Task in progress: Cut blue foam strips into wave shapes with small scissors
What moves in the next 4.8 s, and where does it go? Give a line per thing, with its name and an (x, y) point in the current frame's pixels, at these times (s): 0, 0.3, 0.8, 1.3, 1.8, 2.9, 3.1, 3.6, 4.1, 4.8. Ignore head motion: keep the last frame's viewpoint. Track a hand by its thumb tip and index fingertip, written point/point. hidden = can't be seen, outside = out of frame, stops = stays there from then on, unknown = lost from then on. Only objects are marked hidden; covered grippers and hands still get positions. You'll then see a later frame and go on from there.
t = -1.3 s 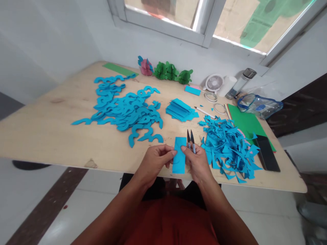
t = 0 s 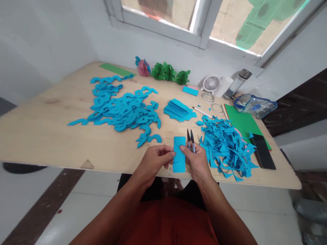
blue foam strip with a drawn wave line: (179, 154) (179, 154) (179, 153) (177, 149) (178, 147) (181, 148) stops
small scissors with black blades: (191, 141) (191, 141) (191, 141) (190, 144) (189, 147) (192, 146) stops
left hand: (179, 154)/(175, 157) (179, 153)/(176, 155) (178, 152)/(175, 156) (176, 150)/(173, 153) (176, 148)/(172, 152) (181, 148)/(176, 151) stops
right hand: (180, 146)/(186, 151) (181, 146)/(186, 151) (181, 145)/(186, 151) (180, 148)/(183, 153) (179, 152)/(185, 158) (183, 152)/(190, 157) stops

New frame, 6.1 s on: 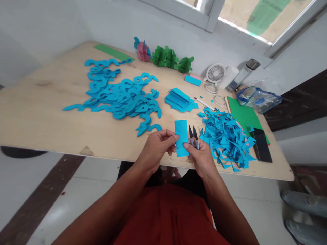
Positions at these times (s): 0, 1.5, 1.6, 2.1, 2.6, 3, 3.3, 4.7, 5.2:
blue foam strip with a drawn wave line: (182, 138) (180, 142) (180, 144) (182, 149) stops
left hand: (182, 137)/(176, 144) (179, 140)/(175, 146) (180, 142)/(175, 148) (181, 146)/(177, 153) (182, 147)/(180, 147) (181, 145)/(176, 156) (181, 147)/(177, 156) (179, 151)/(175, 157) (178, 149)/(175, 155)

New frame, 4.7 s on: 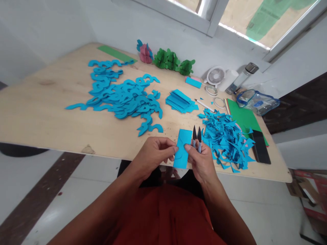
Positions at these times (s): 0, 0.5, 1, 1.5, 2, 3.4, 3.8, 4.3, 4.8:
blue foam strip with a drawn wave line: (182, 149) (183, 149) (183, 148) (183, 149) (183, 148) (182, 143) (181, 137) (182, 138) (182, 143)
left hand: (180, 150)/(177, 156) (180, 149)/(176, 155) (179, 150)/(177, 156) (180, 149)/(177, 155) (181, 150)/(177, 156) (179, 144)/(175, 152) (177, 138)/(175, 145) (179, 140)/(176, 146) (180, 143)/(176, 149)

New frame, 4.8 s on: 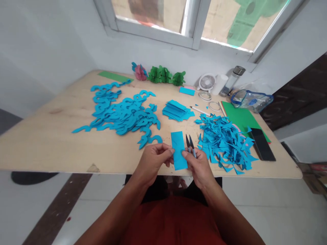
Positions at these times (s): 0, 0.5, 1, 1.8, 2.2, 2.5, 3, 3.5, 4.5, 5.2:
blue foam strip with a drawn wave line: (179, 150) (182, 156) (182, 156) (182, 158) (181, 157) (182, 157) (183, 161) (183, 164) (180, 171) (179, 171)
left hand: (176, 151)/(174, 156) (180, 155)/(178, 160) (182, 151)/(178, 157) (181, 154)/(179, 160) (180, 153)/(179, 159) (180, 153)/(179, 159) (182, 157)/(180, 162) (183, 159)/(180, 164) (181, 165)/(177, 170) (181, 167)/(177, 171)
right hand: (181, 153)/(186, 158) (182, 152)/(187, 157) (182, 154)/(187, 159) (183, 151)/(189, 157) (182, 151)/(188, 156) (183, 151)/(188, 156) (184, 151)/(191, 156) (183, 152)/(194, 158) (183, 153)/(187, 155) (183, 153)/(187, 155)

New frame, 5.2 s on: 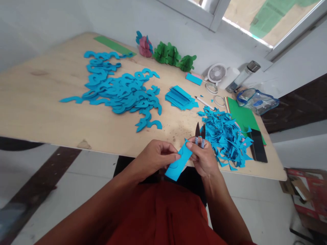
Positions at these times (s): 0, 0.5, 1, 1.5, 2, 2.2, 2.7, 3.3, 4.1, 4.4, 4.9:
blue foam strip with a drawn wave line: (179, 161) (177, 161) (177, 161) (176, 162) (176, 154) (173, 136) (175, 132) (176, 132) (179, 138) stops
small scissors with black blades: (200, 136) (198, 137) (198, 138) (197, 137) (198, 134) (196, 139) (192, 140) (192, 142) (187, 150) stops
left hand: (181, 157)/(177, 161) (180, 157)/(175, 163) (180, 158)/(175, 163) (180, 158)/(175, 164) (177, 149)/(171, 157) (172, 135)/(167, 143) (174, 131)/(172, 136) (175, 132)/(171, 136) (178, 137)/(174, 141) stops
right hand: (186, 144)/(189, 146) (184, 144)/(187, 146) (183, 145)/(187, 148) (182, 145)/(186, 146) (185, 140)/(187, 141) (184, 142)/(183, 143) (179, 145)/(182, 150) (191, 140)/(188, 153) (191, 149)/(180, 162) (191, 150)/(184, 166) (191, 150)/(186, 169)

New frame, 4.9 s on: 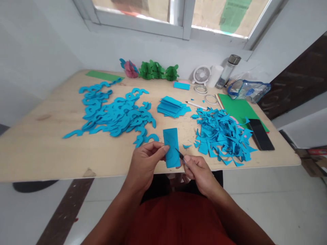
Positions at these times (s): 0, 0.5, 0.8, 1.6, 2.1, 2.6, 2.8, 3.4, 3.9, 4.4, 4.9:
blue foam strip with a drawn wave line: (172, 148) (172, 148) (172, 149) (172, 147) (174, 149) (174, 150) (174, 151) (174, 151) (175, 152) (180, 152) (181, 151)
left hand: (170, 147)/(168, 153) (170, 147)/(168, 152) (170, 148)/(168, 153) (170, 147)/(168, 151) (171, 148)/(170, 152) (172, 149)/(170, 154) (172, 149)/(170, 154) (173, 149)/(171, 154) (176, 150)/(172, 156) (179, 151)/(176, 157) (180, 149)/(178, 155)
right hand: (185, 156)/(185, 175) (185, 156)/(187, 176) (185, 157)/(180, 172) (187, 157)/(182, 172) (186, 157)/(180, 172) (186, 158)/(180, 171) (186, 157)/(180, 172) (185, 158)/(182, 172) (187, 158)/(183, 173) (188, 156)/(186, 173) (187, 156)/(185, 171)

